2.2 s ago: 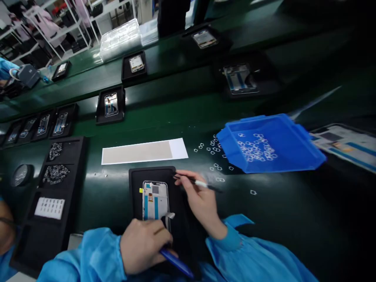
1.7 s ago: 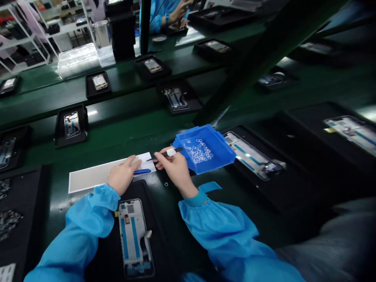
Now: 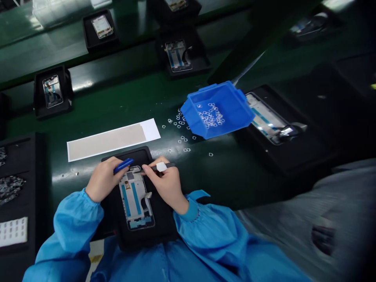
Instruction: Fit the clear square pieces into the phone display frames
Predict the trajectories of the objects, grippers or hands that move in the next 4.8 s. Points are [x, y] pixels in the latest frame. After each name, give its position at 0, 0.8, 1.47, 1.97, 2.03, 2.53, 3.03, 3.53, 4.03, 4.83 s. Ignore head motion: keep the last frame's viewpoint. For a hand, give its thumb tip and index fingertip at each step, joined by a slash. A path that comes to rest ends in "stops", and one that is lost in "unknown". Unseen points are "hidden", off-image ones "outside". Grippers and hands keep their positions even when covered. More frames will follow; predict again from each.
blue pen-shaped tool: [123, 164] [126, 161] [134, 163] [134, 162] [134, 162] [98, 199] [68, 151] [112, 77] [119, 65] [99, 220]
black tweezers with white tag: [159, 168] [155, 166] [155, 167] [155, 169] [154, 170] [165, 168] [190, 164] [161, 166] [179, 167] [169, 153]
black tray with phone display frame: [139, 200] [139, 197] [139, 197] [139, 197] [138, 197] [138, 202] [108, 137] [80, 73] [68, 85] [68, 85]
black tray with phone display frame: [181, 54] [181, 54] [181, 54] [181, 54] [181, 54] [181, 54] [181, 54] [181, 54] [149, 63] [142, 213]
left hand: [126, 167]/[127, 167] [128, 164]/[126, 166] [130, 166]/[128, 165] [130, 166]/[128, 166] [130, 166]/[128, 166] [111, 195]/[107, 183] [82, 148]/[82, 134] [117, 77]/[114, 85] [128, 77]/[125, 82] [106, 208]/[109, 210]
right hand: [144, 165]/[148, 172] [142, 162]/[146, 171] [142, 164]/[147, 172] [141, 166]/[146, 173] [141, 167]/[146, 174] [151, 164]/[154, 169] [177, 157]/[176, 158] [150, 161]/[148, 164] [167, 159]/[166, 158] [155, 151]/[158, 152]

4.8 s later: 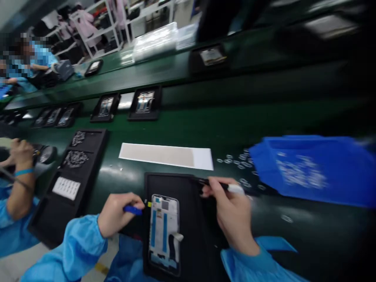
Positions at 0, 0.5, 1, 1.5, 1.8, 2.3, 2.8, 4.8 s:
blue pen-shaped tool: [133, 210] [194, 143] [194, 143] [168, 172] [168, 179] [170, 181] [170, 183] [142, 97]
black tweezers with white tag: [226, 186] [228, 151] [222, 149] [216, 208] [202, 207] [198, 204] [197, 204] [261, 218]
black tray with phone display frame: [173, 230] [171, 219] [171, 219] [175, 220] [173, 220] [173, 219] [173, 218] [160, 98]
left hand: [142, 204]/[143, 208] [190, 149]/[188, 149] [189, 149]/[189, 149] [176, 175]/[170, 178] [172, 184]/[166, 188] [171, 186]/[165, 187] [171, 187]/[163, 189] [153, 104]/[145, 106]
right hand: [210, 177]/[210, 181] [212, 144]/[219, 151] [208, 143]/[214, 148] [200, 195]/[203, 207] [187, 195]/[191, 205] [184, 193]/[188, 204] [183, 193]/[188, 205] [242, 201]/[240, 193]

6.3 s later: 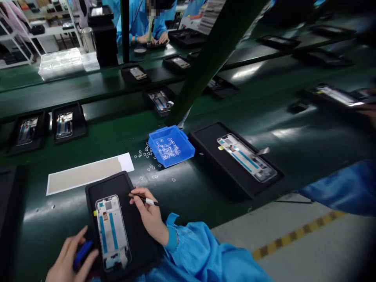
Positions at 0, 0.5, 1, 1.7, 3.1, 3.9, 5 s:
blue pen-shaped tool: [83, 254] [102, 195] [104, 194] [124, 174] [106, 190] [109, 192] [114, 193]
black tweezers with white tag: [146, 201] [147, 199] [148, 182] [134, 156] [129, 193] [129, 193] [127, 196]
left hand: [93, 249]/[89, 226] [103, 196]/[103, 195] [101, 193]/[103, 190] [117, 174]/[122, 167] [110, 194]/[108, 199] [110, 195]/[108, 197] [110, 195]/[109, 195]
right hand: [136, 195]/[132, 193] [137, 194]/[134, 193] [139, 178]/[138, 177] [126, 155]/[131, 158] [118, 191]/[123, 197] [119, 191]/[123, 197] [117, 193]/[122, 200]

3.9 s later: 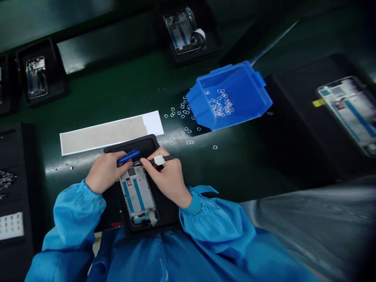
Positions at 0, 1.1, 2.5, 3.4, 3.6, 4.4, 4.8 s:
blue pen-shaped tool: [128, 157] [133, 158] [124, 236] [146, 72] [155, 67] [129, 125] [114, 157]
black tweezers with white tag: [156, 161] [155, 164] [189, 166] [158, 150] [159, 150] [193, 139] [170, 147]
black tray with phone display frame: [142, 188] [141, 189] [145, 200] [56, 59] stops
black foam tray: [187, 31] [187, 31] [187, 31] [154, 37] [153, 37] [149, 211] [144, 201]
phone display frame with blue strips: [183, 31] [183, 31] [183, 31] [150, 33] [150, 31] [133, 194] [134, 191]
left hand: [130, 161]/[127, 163] [129, 162]/[127, 161] [126, 229]/[115, 199] [140, 81]/[139, 72] [149, 73]/[147, 66] [135, 271]/[135, 264] [111, 157]/[111, 147]
right hand: [143, 158]/[149, 165] [141, 161]/[148, 169] [177, 158]/[173, 162] [149, 148]/[143, 150] [149, 147]/[144, 148] [178, 134]/[171, 130] [156, 145]/[152, 142]

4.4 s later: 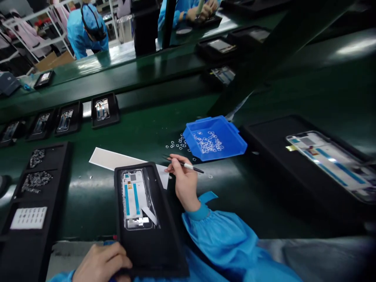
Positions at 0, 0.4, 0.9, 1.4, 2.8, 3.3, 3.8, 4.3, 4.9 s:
blue pen-shaped tool: [140, 150] [126, 172] [130, 171] [149, 172] [133, 170] [133, 171] [130, 169] [137, 174] [140, 173]
black tweezers with white tag: [185, 164] [168, 169] [160, 147] [169, 151] [155, 175] stops
black foam tray: [147, 218] [144, 210] [144, 218] [143, 214] [144, 210] stops
left hand: [128, 275]/[129, 270] [124, 171]/[125, 164] [131, 171]/[132, 170] [147, 166]/[150, 163] [136, 173]/[135, 177] [136, 173]/[135, 177] [135, 170]/[132, 175] [136, 175]/[133, 177] [135, 176]/[132, 176]
right hand: [173, 159]/[170, 157] [157, 165]/[156, 164] [149, 144]/[149, 146] [159, 149]/[165, 152] [145, 171]/[148, 178] [145, 171]/[147, 177] [144, 171]/[147, 177] [145, 171]/[147, 178] [143, 174]/[147, 180]

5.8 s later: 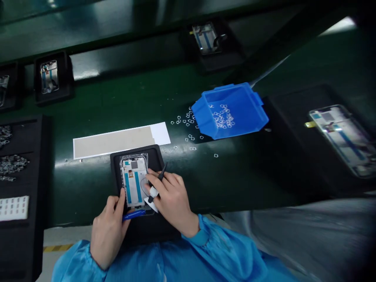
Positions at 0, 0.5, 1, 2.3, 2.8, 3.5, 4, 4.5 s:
blue pen-shaped tool: [135, 215] [109, 215] [113, 195] [108, 191] [130, 215] [137, 225] [124, 187] [98, 203]
black tweezers with white tag: [156, 186] [163, 178] [168, 178] [161, 179] [154, 174] [157, 174] [185, 174] [193, 183]
black foam tray: [143, 195] [143, 195] [143, 195] [143, 195] [143, 195] [143, 195] [143, 195] [138, 185]
phone display frame with blue strips: [136, 185] [141, 188] [140, 225] [135, 228] [144, 220] [143, 218] [139, 195] [133, 187]
left hand: [120, 213]/[125, 190] [125, 205]/[118, 185] [132, 197]/[131, 190] [129, 197]/[131, 191] [137, 206]/[138, 212] [140, 211]/[139, 219] [127, 184]/[118, 167] [112, 194]/[98, 172]
right hand: [150, 182]/[145, 176] [155, 178]/[150, 170] [151, 185]/[154, 169] [146, 181]/[149, 168] [136, 185]/[140, 172] [139, 186]/[143, 172] [171, 175]/[176, 165] [178, 179]/[182, 175]

